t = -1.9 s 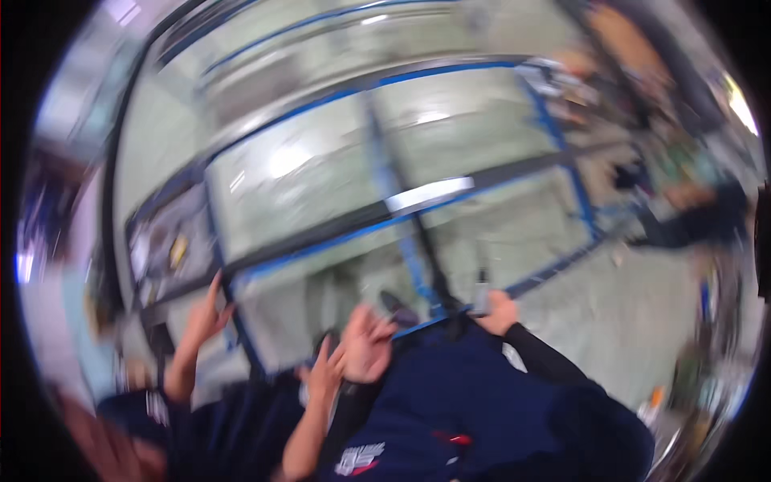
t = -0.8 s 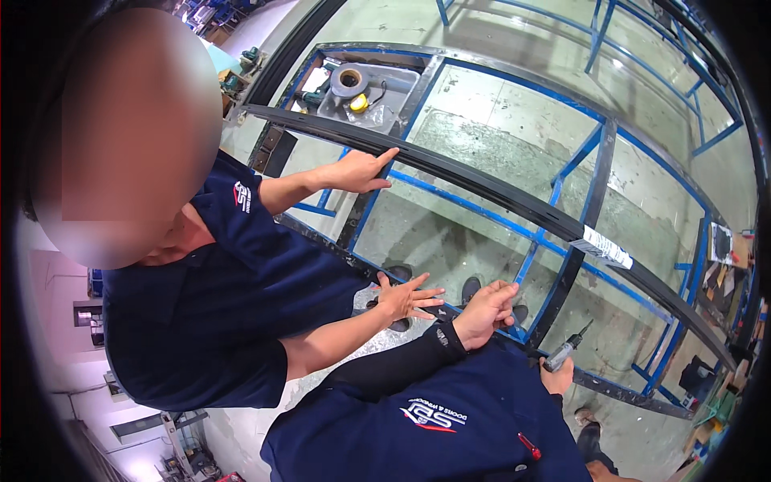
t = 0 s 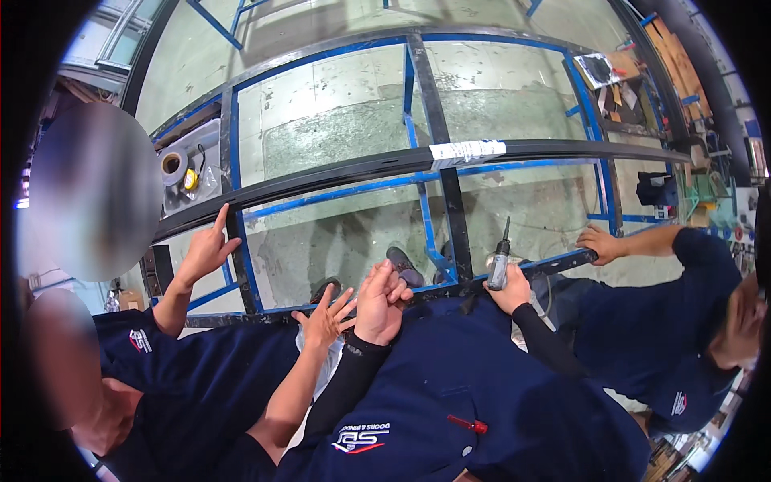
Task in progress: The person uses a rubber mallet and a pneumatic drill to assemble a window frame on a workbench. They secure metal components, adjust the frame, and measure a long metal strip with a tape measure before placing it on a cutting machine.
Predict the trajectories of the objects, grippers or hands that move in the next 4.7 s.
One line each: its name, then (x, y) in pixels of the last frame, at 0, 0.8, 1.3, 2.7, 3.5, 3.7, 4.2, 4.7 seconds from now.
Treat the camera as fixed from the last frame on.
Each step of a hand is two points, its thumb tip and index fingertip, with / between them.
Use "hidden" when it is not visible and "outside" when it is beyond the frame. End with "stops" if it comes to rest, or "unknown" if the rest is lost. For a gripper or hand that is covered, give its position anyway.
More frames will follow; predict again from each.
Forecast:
grey pneumatic air hammer: (500, 264) (502, 267) (497, 268) (525, 272) (647, 330) (656, 345) (697, 324) (733, 302)
left hand: (386, 262)/(388, 275) (379, 247)/(379, 263) (378, 245)/(377, 257) (491, 278)/(487, 286) (546, 244)/(539, 248) (602, 263)/(597, 265) (668, 249)/(666, 250) (699, 216)/(698, 215)
right hand: (487, 285)/(505, 270) (490, 286)/(505, 271) (485, 285)/(501, 269) (520, 291)/(524, 276) (645, 336)/(642, 326) (654, 354)/(651, 341) (697, 331)/(692, 324) (725, 293)/(728, 294)

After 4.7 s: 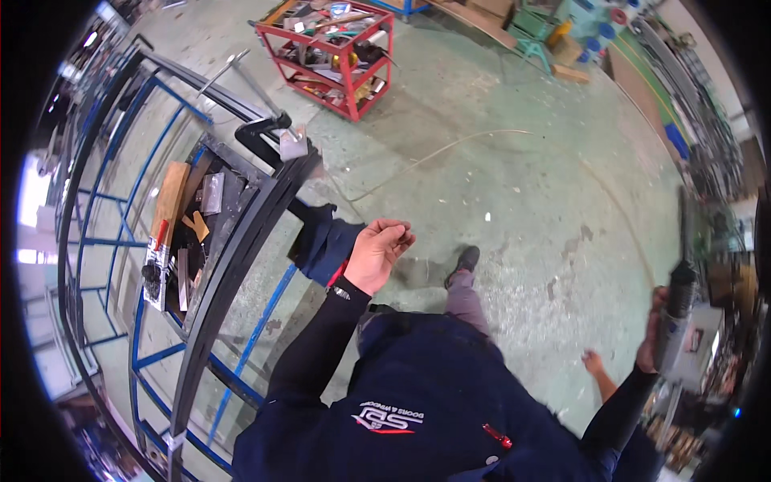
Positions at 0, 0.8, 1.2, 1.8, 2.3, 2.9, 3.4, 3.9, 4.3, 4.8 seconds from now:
grey pneumatic air hammer: (676, 311) (443, 92) (422, 87) (401, 121) (397, 117) (396, 117) (363, 113) (347, 110) (337, 100) (331, 97)
left hand: (399, 227)/(402, 220) (370, 150)/(372, 142) (387, 142)/(385, 143) (363, 164)/(360, 164) (359, 158)/(357, 155) (352, 152)/(352, 151) (310, 144)/(306, 136) (307, 146)/(300, 138) (331, 156)/(349, 147) (258, 193)/(259, 199)
right hand: (628, 308)/(647, 294) (458, 97)/(438, 89) (434, 81)/(417, 84) (412, 119)/(399, 120) (409, 117)/(396, 119) (408, 117)/(395, 119) (380, 109)/(365, 115) (362, 107)/(353, 112) (353, 96)/(349, 103) (345, 89)/(349, 96)

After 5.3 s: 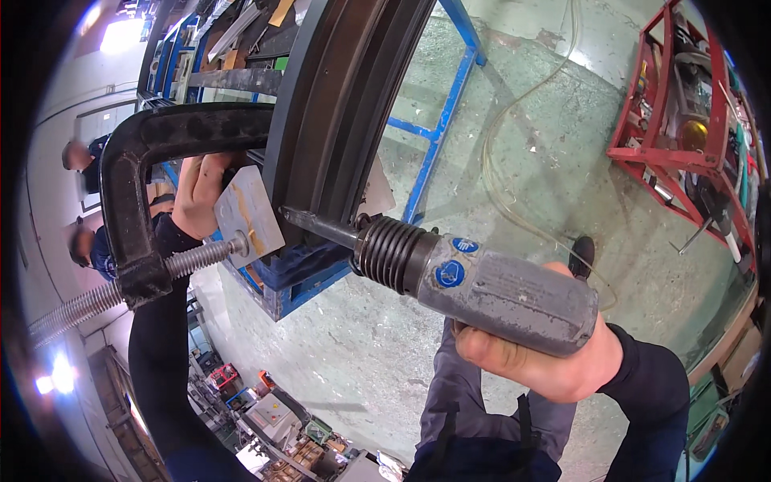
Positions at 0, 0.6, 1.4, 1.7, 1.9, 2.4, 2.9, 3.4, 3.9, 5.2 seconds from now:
grey pneumatic air hammer: (464, 277) (455, 296) (458, 305) (450, 309) (447, 314) (443, 317) (440, 324) (438, 325) (436, 323) (567, 363)
left hand: (229, 171)/(236, 141) (225, 175)/(234, 148) (229, 180)/(236, 150) (227, 176)/(236, 149) (225, 176)/(234, 148) (231, 178)/(236, 146) (230, 175)/(238, 146) (230, 174)/(240, 148) (233, 178)/(241, 144) (281, 249)/(289, 257)
right hand: (461, 359)/(450, 327) (454, 365)/(465, 332) (487, 362)/(469, 303) (484, 372)/(461, 308) (475, 368)/(458, 310) (471, 368)/(456, 310) (471, 368)/(458, 309) (472, 363)/(462, 306) (476, 355)/(468, 297) (558, 387)/(567, 378)

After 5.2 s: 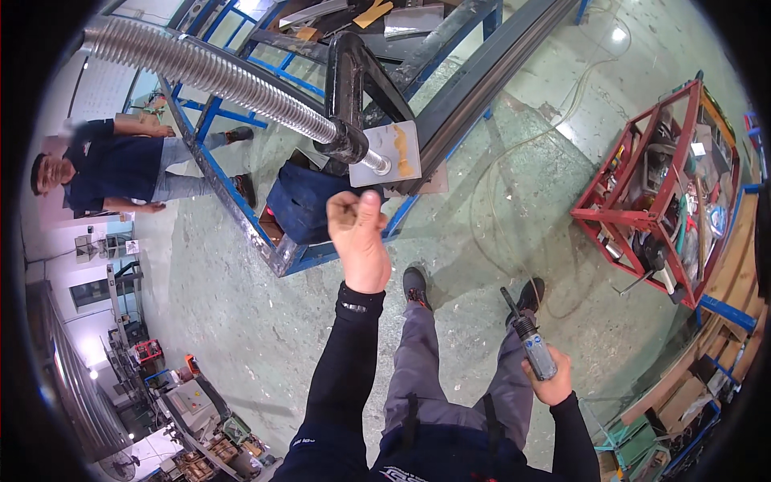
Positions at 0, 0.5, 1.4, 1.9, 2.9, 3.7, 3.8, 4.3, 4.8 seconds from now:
grey pneumatic air hammer: (532, 346) (527, 347) (691, 232) hidden hidden hidden hidden hidden hidden
green-faced mallet with wooden handle: hidden hidden (704, 196) (680, 208) (520, 267) (416, 261) (426, 263) (443, 285) (409, 260)
left hand: (368, 192)/(360, 203) (381, 193)/(403, 209) (365, 189)/(383, 202) (353, 197)/(369, 210) (384, 186)/(340, 142) (389, 191)/(364, 125) (387, 190)/(363, 126) (398, 190)/(359, 140) (358, 171)/(337, 114)
right hand: (525, 365)/(532, 359) (517, 364)/(525, 358) (678, 250)/(695, 240) (702, 241)/(701, 242) (474, 294)/(471, 289) (375, 280)/(382, 282) (381, 283)/(386, 286) (383, 280)/(387, 285) (371, 282)/(378, 283)

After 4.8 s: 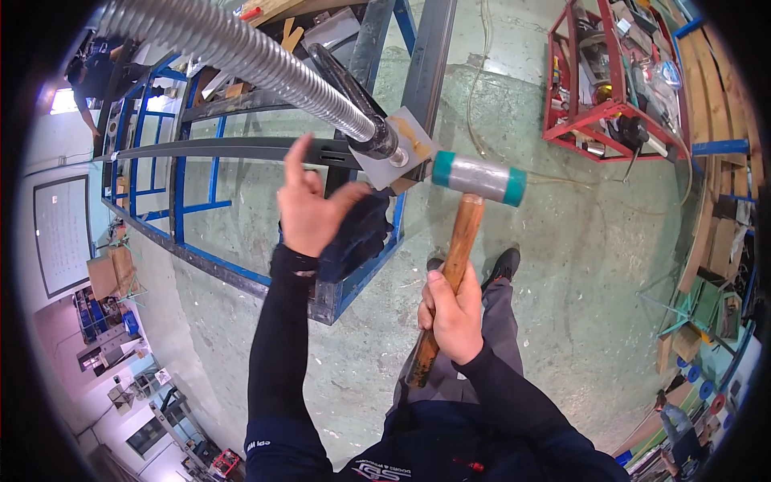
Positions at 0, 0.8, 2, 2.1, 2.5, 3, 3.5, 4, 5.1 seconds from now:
grey pneumatic air hammer: hidden hidden hidden hidden hidden (613, 273) (369, 372) (394, 431) (420, 442)
green-faced mallet with wooden handle: (465, 229) (410, 257) (672, 51) (669, 48) (657, 58) hidden hidden hidden hidden
left hand: (361, 183)/(314, 142) (337, 164)/(312, 144) (390, 209)/(340, 175) (395, 210)/(346, 178) (401, 208)/(344, 177) (373, 221)/(365, 207) (320, 314)/(329, 300) (303, 337)/(312, 323) (389, 389)/(401, 377)
right hand: (430, 276)/(435, 275) (429, 281)/(437, 283) (668, 92)/(670, 77) (653, 111)/(653, 89) (643, 109)/(647, 90) (595, 286)/(614, 274) (368, 392)/(383, 386) (389, 442)/(398, 439) (406, 454)/(425, 445)

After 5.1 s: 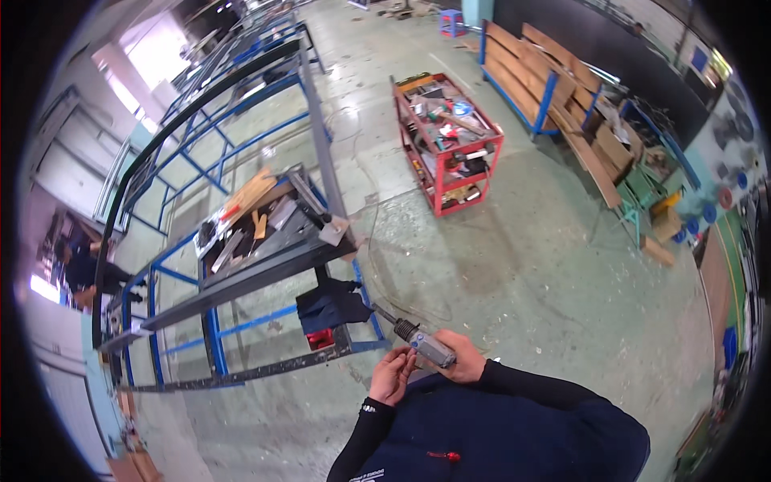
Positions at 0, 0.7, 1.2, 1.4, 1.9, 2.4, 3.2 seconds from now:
grey pneumatic air hammer: (424, 343) (441, 353) (410, 351) (381, 350) (355, 346) (337, 313) (337, 300)
left hand: (400, 354)/(405, 347) (370, 323)/(375, 321) (341, 328)/(349, 329) (322, 318)/(329, 323) (332, 283)/(339, 286) (321, 255)/(328, 255) (324, 249)/(336, 244)
right hand: (426, 363)/(430, 347) (444, 372)/(445, 359) (414, 369)/(419, 358) (385, 367)/(391, 358) (347, 353)/(354, 344) (342, 320)/(347, 308) (335, 306)/(343, 296)

